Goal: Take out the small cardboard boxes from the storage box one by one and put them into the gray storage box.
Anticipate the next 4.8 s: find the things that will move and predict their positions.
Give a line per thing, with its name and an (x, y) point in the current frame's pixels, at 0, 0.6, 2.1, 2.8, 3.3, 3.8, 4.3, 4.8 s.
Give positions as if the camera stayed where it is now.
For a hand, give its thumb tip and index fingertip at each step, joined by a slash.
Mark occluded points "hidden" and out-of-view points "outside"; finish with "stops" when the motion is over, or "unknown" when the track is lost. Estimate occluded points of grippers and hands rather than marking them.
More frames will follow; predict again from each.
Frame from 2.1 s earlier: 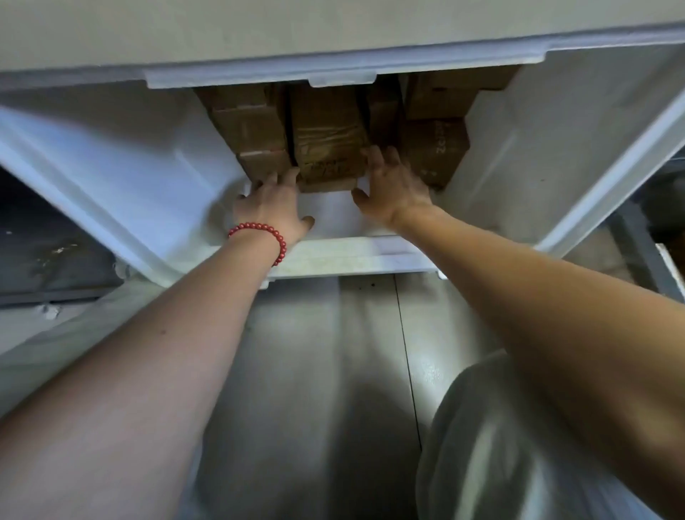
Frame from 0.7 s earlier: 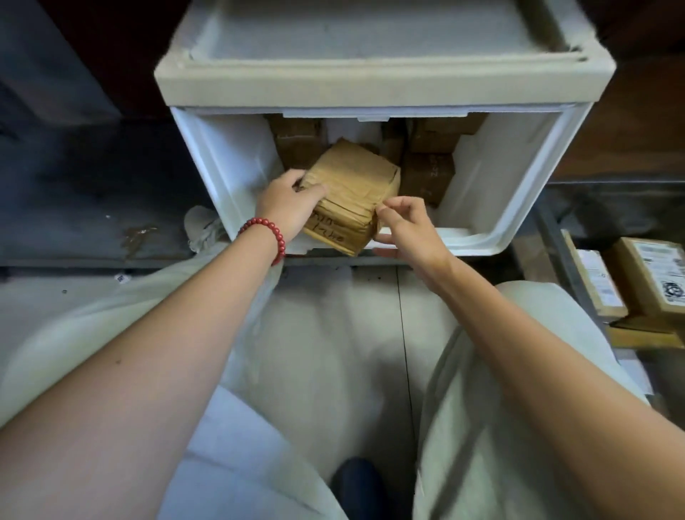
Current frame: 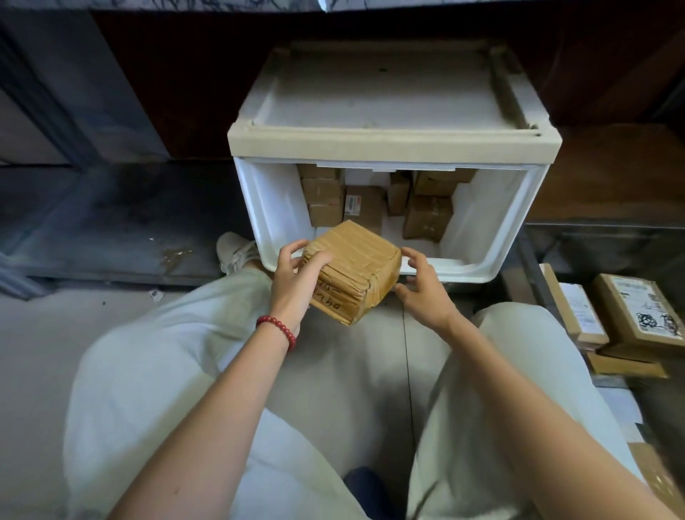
crumpled taped cardboard box with handwriting: (351, 270) (340, 269) (658, 272) outside (652, 394) (611, 398) (601, 408) (593, 414)
left hand: (334, 249)/(316, 240) (323, 285)/(292, 249) (653, 228)/(609, 218) outside/(673, 334) (653, 372)/(640, 347) (615, 367)/(608, 339) (587, 366)/(593, 337) (574, 367)/(580, 338)
right hand: (392, 285)/(398, 248) (394, 273)/(398, 253) outside outside (675, 384)/outside (626, 380)/(641, 382) (607, 396)/(631, 395) (608, 404)/(630, 401)

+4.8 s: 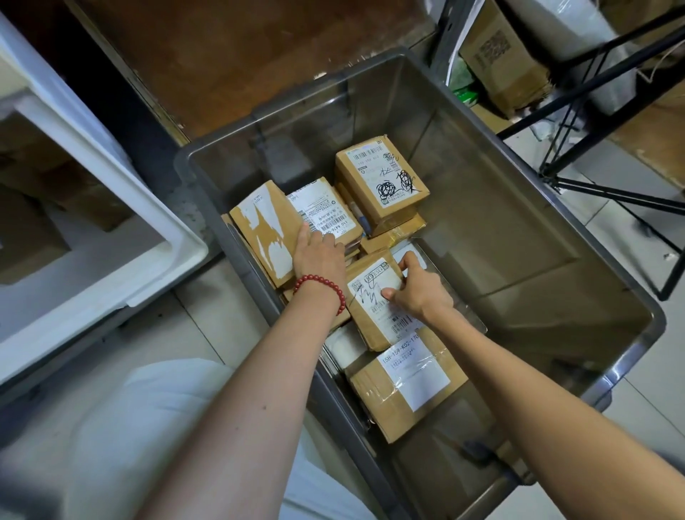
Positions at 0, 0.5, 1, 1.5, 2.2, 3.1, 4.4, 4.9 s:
flat cardboard box with small stickers: (27, 238) (27, 238) (27, 238) (27, 238) (27, 238) (27, 238) (21, 243) (37, 266)
left hand: (343, 276)/(338, 237) (350, 265)/(339, 237) (332, 221)/(319, 198) outside outside outside (21, 293)/outside outside
right hand: (383, 288)/(396, 272) (379, 288)/(396, 272) (345, 222)/(363, 208) (38, 286)/(86, 236) outside (5, 329)/(31, 295) (41, 274)/(62, 239) (28, 277)/(58, 264)

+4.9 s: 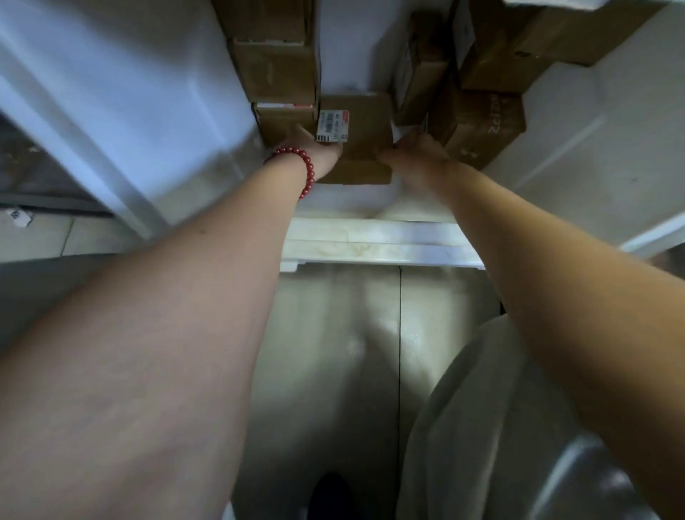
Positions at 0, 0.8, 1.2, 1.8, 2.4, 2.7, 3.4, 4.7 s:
flat cardboard box with small stickers: (355, 137) (340, 255) (383, 278) (359, 246) (425, 241) outside outside outside
left hand: (342, 140)/(323, 143) (233, 264)/(258, 237) (240, 259)/(231, 227) (275, 267)/(233, 211) (353, 286)/(275, 192) outside/(604, 105) outside outside
right hand: (374, 146)/(386, 150) (476, 251)/(515, 165) (539, 272)/(584, 186) (497, 236)/(517, 204) (494, 243)/(558, 148) outside outside outside

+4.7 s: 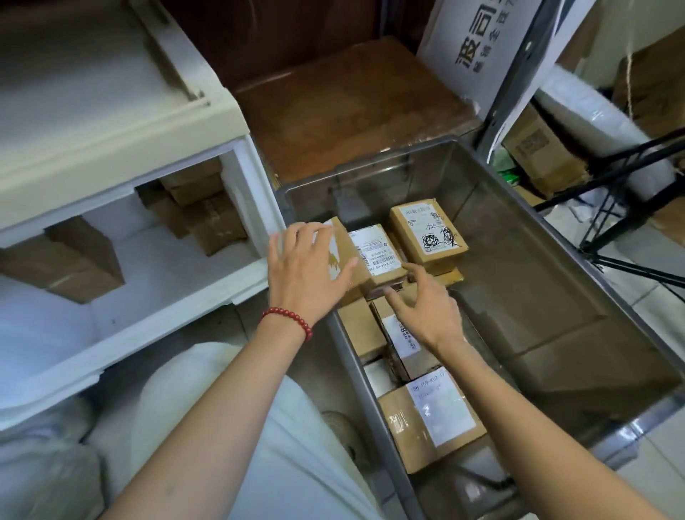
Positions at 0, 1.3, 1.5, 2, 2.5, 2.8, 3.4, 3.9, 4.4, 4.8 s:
cardboard box with large white shipping label: (51, 264) (51, 264) (51, 264) (45, 263) (70, 248) (78, 245) (117, 281) (75, 339) (39, 354) (16, 364)
left hand: (354, 256)/(331, 227) (92, 317)/(62, 287) (81, 299)/(38, 272) (64, 297)/(36, 253) (64, 274)/(16, 247) (70, 273)/(22, 244) (96, 313)/(48, 269) (2, 413)/outside outside outside
right hand: (385, 285)/(403, 264) (96, 279)/(112, 247) (89, 271)/(98, 237) (61, 250)/(62, 213) (88, 237)/(84, 216) (71, 236)/(87, 225) (133, 262)/(149, 254) (116, 305)/(125, 301) (93, 300)/(108, 303) (71, 316)/(91, 311)

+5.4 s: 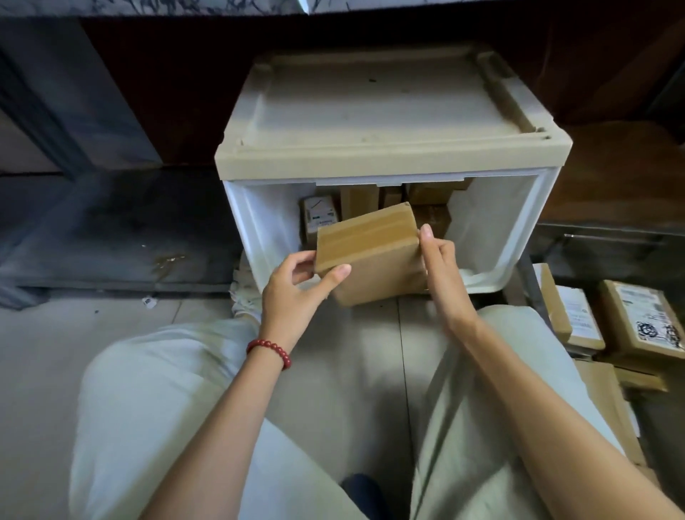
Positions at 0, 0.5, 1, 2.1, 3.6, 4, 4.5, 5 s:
cardboard box with large white shipping label: (369, 254) (353, 257) (400, 240) outside (603, 296) stops
left hand: (347, 268)/(324, 253) (325, 243)/(310, 246) (383, 273)/(347, 226) (678, 287)/(667, 252) (603, 303)/(583, 279) (576, 286)/(572, 258) (397, 254)/(393, 227) (324, 265)/(313, 245)
right hand: (423, 228)/(410, 240) (406, 241)/(388, 255) (402, 253)/(428, 222) outside (608, 309)/(639, 298) (609, 285)/(618, 271) (437, 245)/(444, 236) (381, 252)/(392, 240)

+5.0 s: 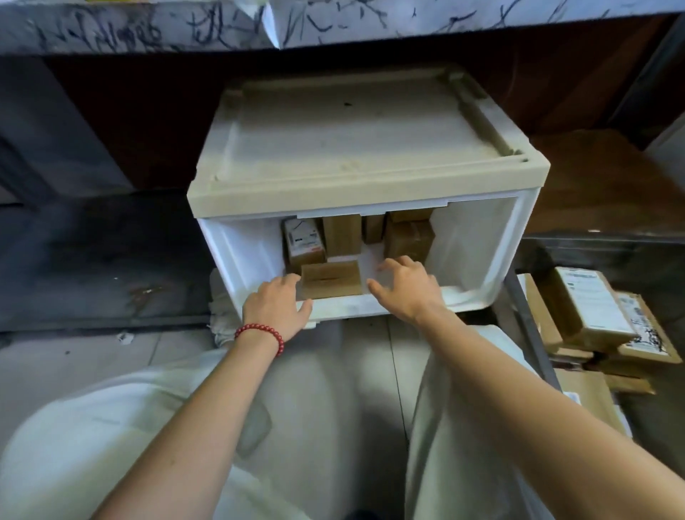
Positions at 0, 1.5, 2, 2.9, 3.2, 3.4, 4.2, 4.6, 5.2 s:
small taped cardboard box with square label: (331, 279) (348, 268) (367, 278) (350, 287) (375, 282) (430, 278) outside outside outside
left hand: (310, 296)/(297, 275) (326, 288)/(314, 262) (329, 292)/(302, 263) (336, 299)/(302, 265) (365, 295)/(323, 246) (432, 294)/(378, 240) outside outside/(673, 338) outside
right hand: (368, 279)/(378, 265) (359, 293)/(384, 258) (396, 276)/(401, 258) (377, 274)/(381, 259) (400, 271)/(412, 261) (457, 264)/(470, 251) outside outside outside

